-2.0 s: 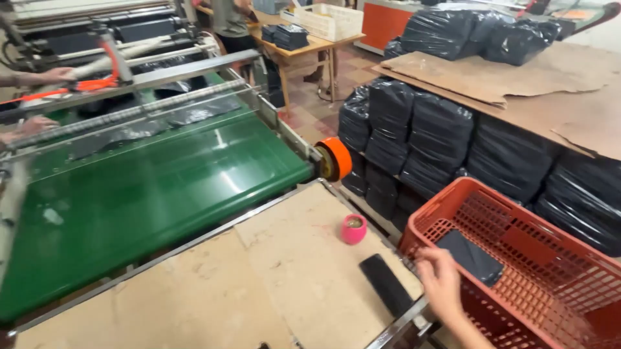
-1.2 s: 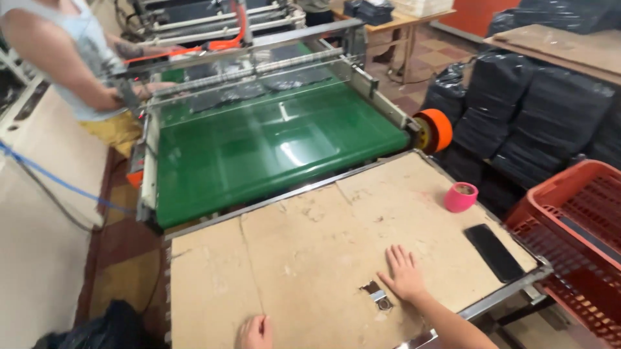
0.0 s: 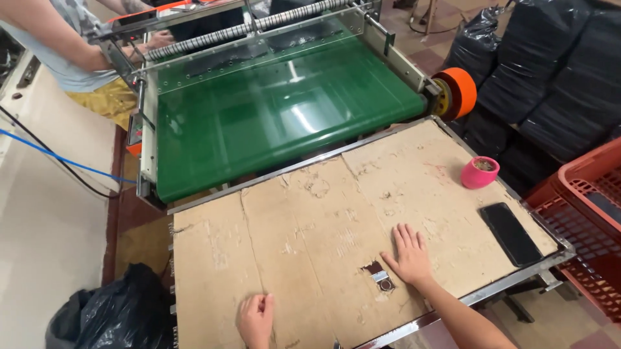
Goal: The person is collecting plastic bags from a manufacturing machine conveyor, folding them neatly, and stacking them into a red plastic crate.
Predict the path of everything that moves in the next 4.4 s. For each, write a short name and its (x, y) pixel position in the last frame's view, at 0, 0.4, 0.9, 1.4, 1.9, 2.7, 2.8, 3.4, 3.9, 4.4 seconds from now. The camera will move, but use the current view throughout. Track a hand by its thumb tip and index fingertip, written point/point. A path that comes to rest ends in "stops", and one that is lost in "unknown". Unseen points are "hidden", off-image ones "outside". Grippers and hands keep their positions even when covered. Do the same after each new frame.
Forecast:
black plastic bag: (218, 47) (218, 47) (218, 47) (218, 47) (218, 47) (218, 47) (218, 47) (252, 165) (267, 223) (269, 235)
left hand: (269, 296)/(266, 306) (269, 295)/(266, 305) (269, 295)/(265, 306) (267, 295)/(265, 307) (269, 259)/(270, 260) (242, 181)/(259, 179) (242, 176)/(259, 175) (260, 241)/(272, 240) (279, 281)/(271, 267) (308, 344)/(315, 332)
right hand: (381, 253)/(394, 226) (381, 253)/(394, 227) (381, 251)/(394, 226) (381, 252)/(393, 227) (391, 225)/(392, 223) (370, 140)/(363, 147) (368, 133)/(359, 145) (357, 206)/(335, 216) (352, 275)/(357, 247) (351, 256)/(346, 278)

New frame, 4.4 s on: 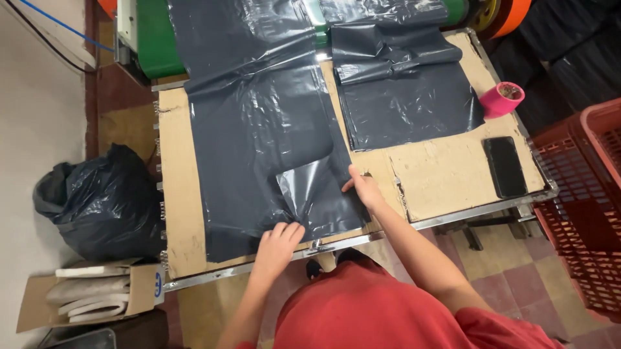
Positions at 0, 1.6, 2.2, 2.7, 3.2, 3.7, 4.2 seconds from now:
black plastic bag: (267, 131) (318, 147) (286, 137) (280, 139) (287, 166) (294, 170) (296, 174)
left hand: (293, 239)/(301, 231) (237, 285)/(242, 258) (210, 114)/(197, 117) (253, 111)/(244, 116) (195, 151)/(224, 154) (280, 159)/(263, 140) (273, 234)/(254, 212)
right hand: (351, 166)/(340, 188) (483, 200)/(436, 190) (318, 81)/(326, 84) (303, 76)/(313, 63) (360, 151)/(346, 147) (294, 162)/(292, 136) (314, 173)/(313, 146)

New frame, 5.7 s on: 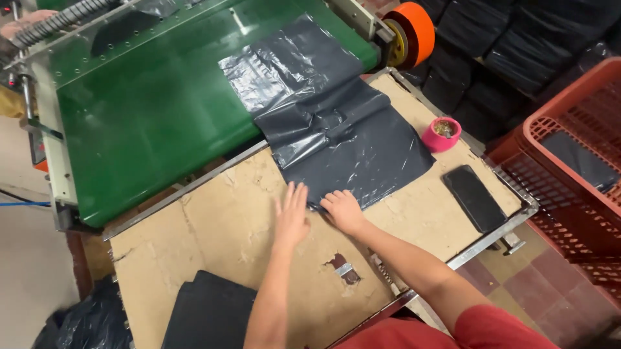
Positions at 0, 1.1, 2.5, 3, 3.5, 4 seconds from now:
black plastic bag: (325, 118) (391, 275) (334, 203) (328, 192) (332, 215) (339, 221)
left hand: (304, 223)/(305, 191) outside (272, 189)/(259, 158) (255, 163)/(250, 154) (296, 252)/(297, 256) (334, 223)/(321, 207)
right hand: (325, 215)/(326, 208) (508, 273)/(508, 263) (359, 145)/(353, 145) (358, 117)/(349, 111) (397, 216)/(393, 211) (319, 227)/(317, 197)

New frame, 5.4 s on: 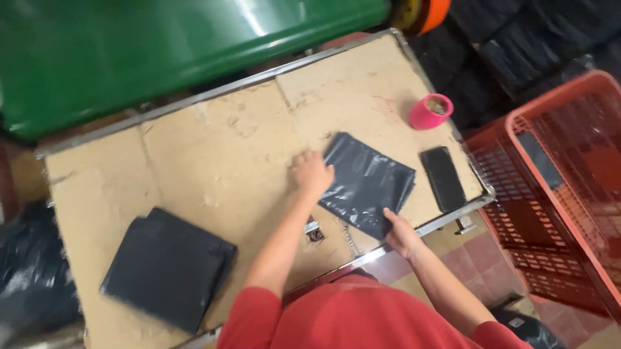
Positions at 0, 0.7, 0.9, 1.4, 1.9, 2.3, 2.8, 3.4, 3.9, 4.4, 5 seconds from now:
black plastic bag: (170, 269) (177, 270) (178, 270) (163, 313) (179, 272) (203, 285) (478, 203) (501, 174) (500, 175) hidden hidden
black plastic bag: (367, 184) (328, 228) (323, 239) (156, 258) (180, 265) (205, 279) (491, 201) (517, 170) (515, 171) (537, 158) (537, 158)
left hand: (331, 167)/(319, 158) (110, 268)/(101, 267) (117, 266)/(115, 266) (69, 297)/(87, 282) (132, 248)/(109, 233) (185, 262)/(179, 244) (361, 232)/(352, 206) (363, 216)/(359, 207) (373, 219)/(369, 212) (339, 229)/(332, 220) (188, 260)/(174, 251)
right hand: (385, 205)/(382, 206) (352, 208)/(358, 203) (346, 215)/(345, 206) (190, 265)/(204, 247) (217, 272)/(232, 238) (227, 289)/(230, 242) (525, 226)/(523, 214) (528, 177)/(527, 180) (521, 186)/(522, 184) (599, 171)/(608, 172) (326, 220)/(339, 192)

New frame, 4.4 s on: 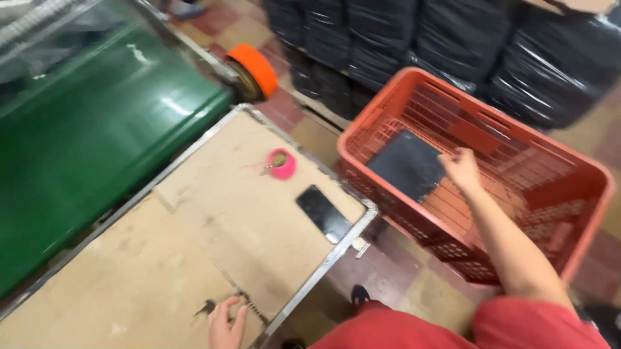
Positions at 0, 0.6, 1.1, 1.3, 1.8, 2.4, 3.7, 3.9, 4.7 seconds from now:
black plastic bag: hidden outside outside outside outside outside outside (106, 325) outside
left hand: (244, 307)/(238, 299) outside outside outside (79, 294)/(82, 291) (22, 276)/(54, 260) outside outside outside
right hand: (439, 156)/(454, 151) (221, 306)/(221, 276) (219, 309)/(220, 277) (214, 306)/(220, 285) (176, 223)/(180, 217) (155, 160)/(168, 168) (151, 315)/(124, 311) (117, 298)/(137, 277) (147, 312)/(154, 303)

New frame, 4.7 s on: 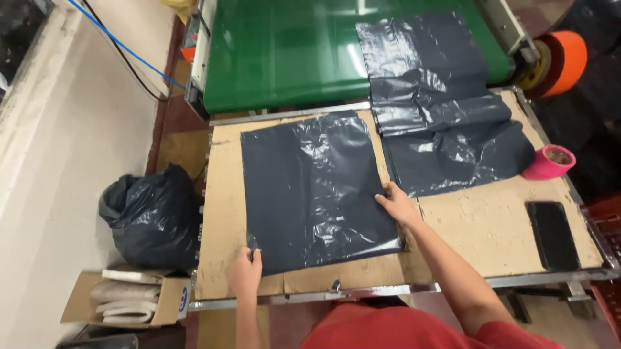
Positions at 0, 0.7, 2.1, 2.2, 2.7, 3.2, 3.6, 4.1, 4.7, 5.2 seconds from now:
black plastic bag: (318, 192) (312, 196) (317, 231) (318, 231) (322, 231) (321, 244) (280, 242) (279, 235) stops
black plastic bag: (435, 105) (435, 105) (435, 105) (435, 105) (435, 105) (435, 105) (435, 105) (444, 102) (447, 115) (471, 231)
left hand: (257, 252)/(253, 258) (328, 187)/(318, 168) (296, 210)/(289, 193) (316, 216)/(310, 196) (282, 287)/(273, 278) (270, 233)/(280, 243) (248, 227)/(234, 219) (401, 170)/(417, 150) (430, 184)/(440, 187) (394, 287)/(401, 290)
right hand: (376, 195)/(379, 193) (342, 131)/(343, 114) (320, 236)/(320, 209) (306, 229)/(309, 198) (311, 270)/(306, 238) (351, 269)/(347, 269) (404, 209)/(414, 193) (414, 168)/(418, 168) (446, 195)/(443, 195) (608, 279)/(605, 270)

